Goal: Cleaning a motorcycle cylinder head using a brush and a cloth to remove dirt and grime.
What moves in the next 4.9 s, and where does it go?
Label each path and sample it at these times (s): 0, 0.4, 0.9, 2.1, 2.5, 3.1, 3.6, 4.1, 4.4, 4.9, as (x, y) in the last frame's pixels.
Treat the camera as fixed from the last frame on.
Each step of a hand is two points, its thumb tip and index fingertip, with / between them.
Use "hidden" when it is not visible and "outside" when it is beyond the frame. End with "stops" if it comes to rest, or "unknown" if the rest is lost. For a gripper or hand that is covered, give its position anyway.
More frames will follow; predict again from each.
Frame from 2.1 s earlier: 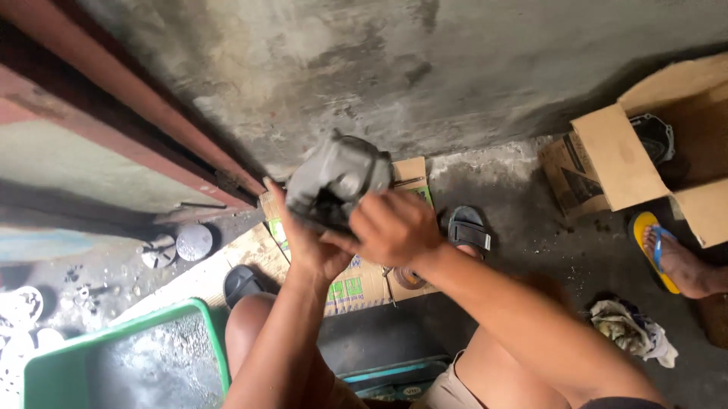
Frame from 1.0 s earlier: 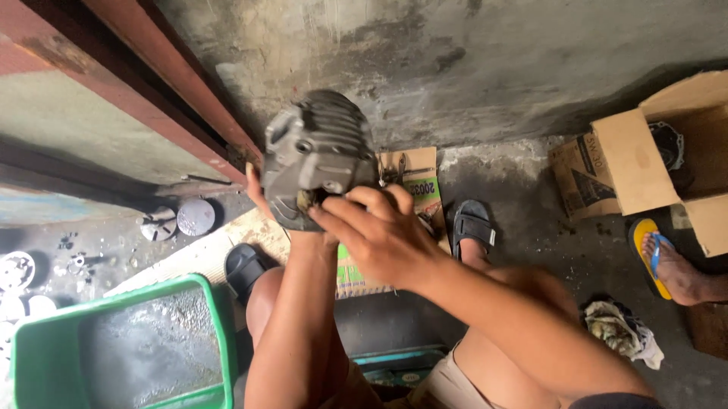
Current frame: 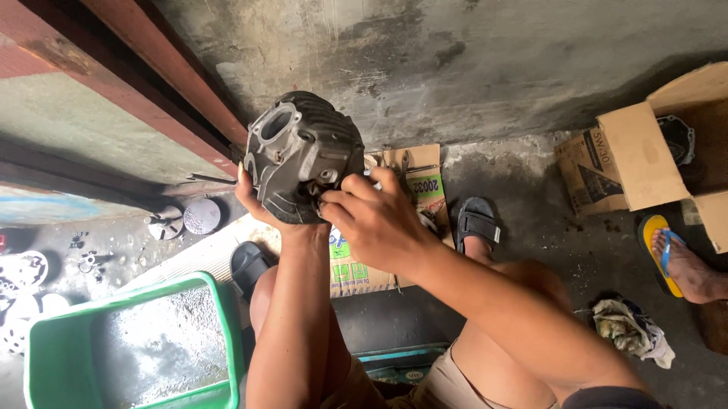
grey metal motorcycle cylinder head: (303, 155) (310, 151) (310, 146) (326, 147) (323, 146) (321, 145) (332, 151) stops
small dirty cleaning cloth: (316, 198) (313, 191) (322, 199) (337, 161) (322, 173) (324, 179) (302, 178) (339, 148) (345, 158) (323, 172)
left hand: (243, 172)/(275, 135) (252, 169)/(283, 138) (256, 172)/(286, 145) (267, 164)/(310, 166) (271, 165)/(303, 143) (272, 155)/(301, 137) (286, 173)/(311, 160) (282, 164)/(306, 145) (278, 157)/(302, 133) (288, 159)/(302, 134)
right hand: (342, 208)/(327, 213) (327, 210)/(324, 209) (322, 219)/(323, 220) (336, 178)/(335, 169) (327, 189)/(319, 182) (333, 195)/(321, 183) (322, 190)/(303, 190) (345, 170)/(337, 163) (356, 168)/(348, 163) (325, 193)/(314, 186)

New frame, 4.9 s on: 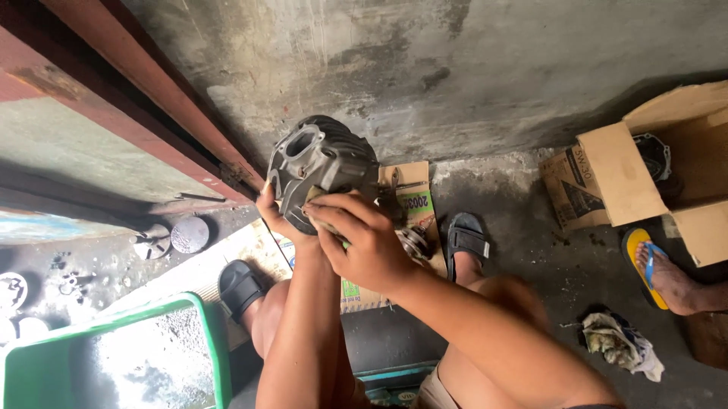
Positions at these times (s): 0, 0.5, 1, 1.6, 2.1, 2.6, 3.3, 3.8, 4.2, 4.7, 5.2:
grey metal motorcycle cylinder head: (321, 172) (309, 171) (312, 173) (303, 169) (305, 171) (305, 171) (303, 166) (308, 169) stops
small dirty cleaning cloth: (314, 198) (316, 204) (324, 168) (306, 211) (314, 213) (304, 213) (305, 203) (313, 201) (330, 221) (320, 203) (328, 199)
left hand: (280, 184)/(293, 159) (264, 185)/(278, 165) (267, 192)/(285, 168) (252, 187)/(271, 164) (247, 185)/(266, 160) (244, 192)/(263, 165) (245, 189)/(264, 164) (258, 179)/(281, 158) (268, 177)/(286, 160) (269, 181)/(269, 156) (256, 177)/(280, 151)
right hand: (317, 218)/(306, 211) (324, 220)/(315, 221) (324, 194)/(320, 190) (306, 241)/(301, 206) (329, 235)/(317, 226) (324, 239)/(302, 216) (317, 222)/(319, 219) (337, 219)/(311, 209) (347, 230)/(336, 225) (342, 217)/(321, 206) (344, 209)/(330, 196)

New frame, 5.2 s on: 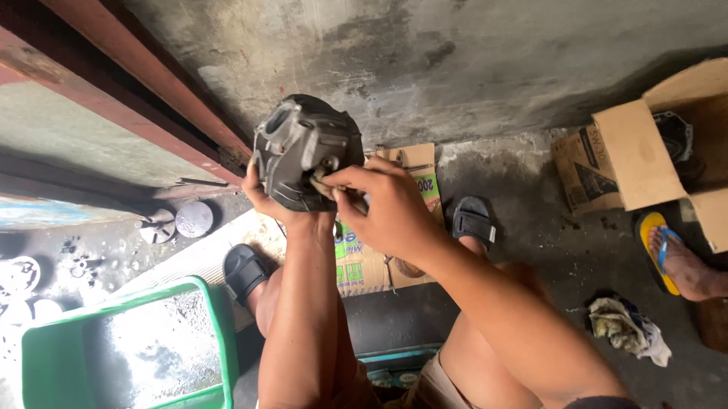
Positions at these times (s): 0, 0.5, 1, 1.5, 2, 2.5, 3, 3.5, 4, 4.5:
small dirty cleaning cloth: (323, 185) (304, 193) (292, 197) (296, 194) (306, 194) (325, 150) (322, 152) (310, 177) (309, 185) (304, 191)
left hand: (250, 162)/(275, 134) (255, 166)/(275, 146) (261, 166)/(281, 144) (257, 167)/(280, 142) (257, 171)/(279, 143) (278, 170)/(292, 148) (266, 165)/(285, 142) (273, 168)/(289, 153) (255, 159)/(274, 143) (252, 166)/(273, 140)
right hand: (340, 196)/(325, 182) (315, 213)/(308, 208) (307, 210)/(297, 197) (317, 213)/(309, 194) (319, 209)/(307, 198) (323, 178)/(316, 168) (339, 176)/(328, 159) (319, 193)/(313, 187) (321, 191)/(319, 186) (333, 207)/(309, 177)

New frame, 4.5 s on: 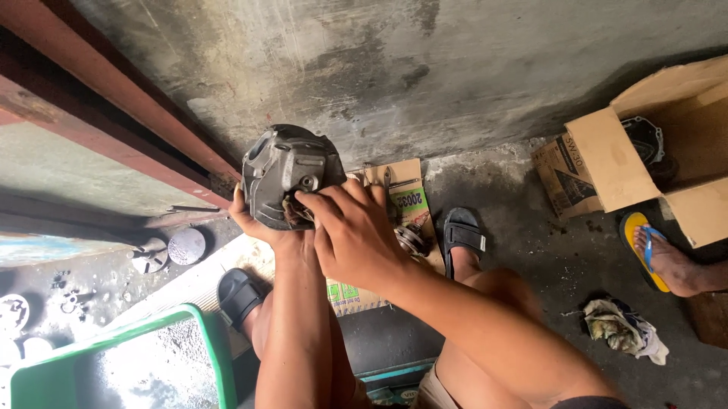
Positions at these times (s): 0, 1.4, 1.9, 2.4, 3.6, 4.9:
right hand: (322, 224)/(297, 197) (302, 230)/(297, 209) (309, 220)/(305, 212) (312, 209)/(300, 210) (326, 215)/(314, 214) (306, 231)/(298, 214)

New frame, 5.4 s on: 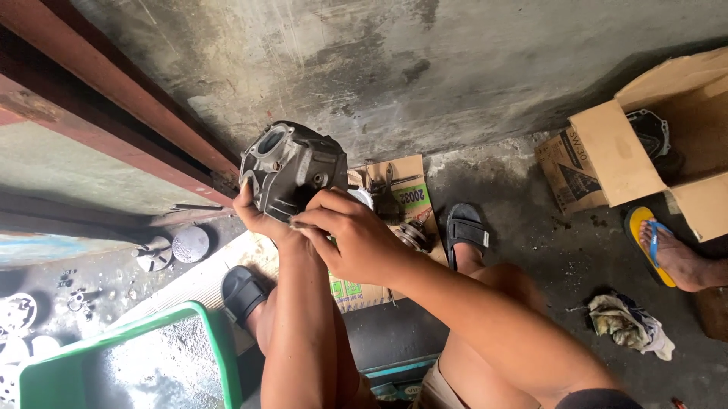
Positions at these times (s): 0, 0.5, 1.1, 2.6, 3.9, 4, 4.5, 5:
grey metal motorcycle cylinder head: (292, 170) (298, 171) (297, 175) (315, 183) (313, 191) (313, 190) (310, 183) (313, 190)
small dirty cleaning cloth: (301, 226) (284, 223) (313, 163) (332, 147) (338, 144) (342, 148) (333, 175) (347, 170)
left hand: (252, 185)/(264, 164) (254, 181)/(270, 162) (255, 192)/(279, 163) (268, 181)/(291, 156) (261, 187)/(272, 154) (260, 187)/(271, 153) (269, 190)/(276, 155) (256, 195)/(271, 154)
right hand: (302, 227)/(296, 226) (297, 225)/(291, 224) (317, 190)/(308, 173) (347, 168)/(330, 146) (356, 167)/(336, 152) (354, 175)/(336, 161) (353, 191)/(332, 188) (365, 166)/(341, 151)

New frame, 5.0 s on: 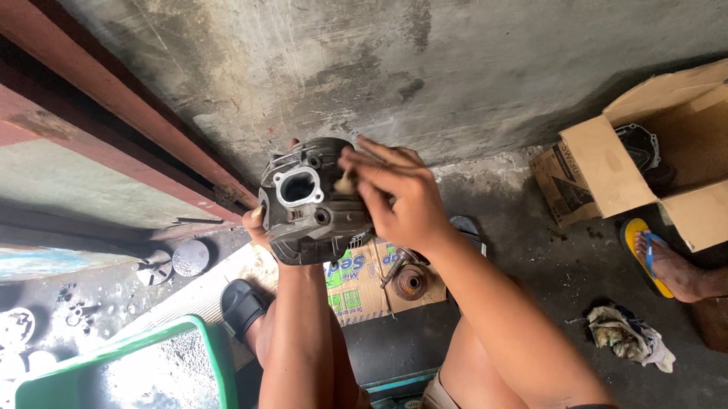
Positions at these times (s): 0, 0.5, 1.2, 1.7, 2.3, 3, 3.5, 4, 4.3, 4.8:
grey metal motorcycle cylinder head: (312, 201) (309, 197) (329, 198) (341, 199) (361, 204) (361, 209) (355, 214) (348, 227) (339, 242) (332, 236)
small dirty cleaning cloth: (345, 182) (326, 155) (362, 174) (379, 172) (401, 184) (381, 194) hidden hidden hidden (361, 196)
left hand: (257, 206)/(271, 167) (262, 201)/(275, 154) (300, 208)/(294, 139) (324, 220)/(306, 140) (344, 210)/(330, 148) (342, 212)/(333, 155) (342, 223)/(313, 151) (311, 228)/(347, 221) (319, 239)/(341, 239) (311, 247)/(299, 204)
right hand: (361, 178)/(339, 164) (346, 176)/(325, 154) (348, 177)/(342, 177) (365, 159)/(373, 151) (388, 182)/(409, 181) (382, 195)/(382, 185) (382, 195)/(376, 198) (372, 213)/(369, 216) (359, 228)/(357, 230) (359, 191)/(360, 195)

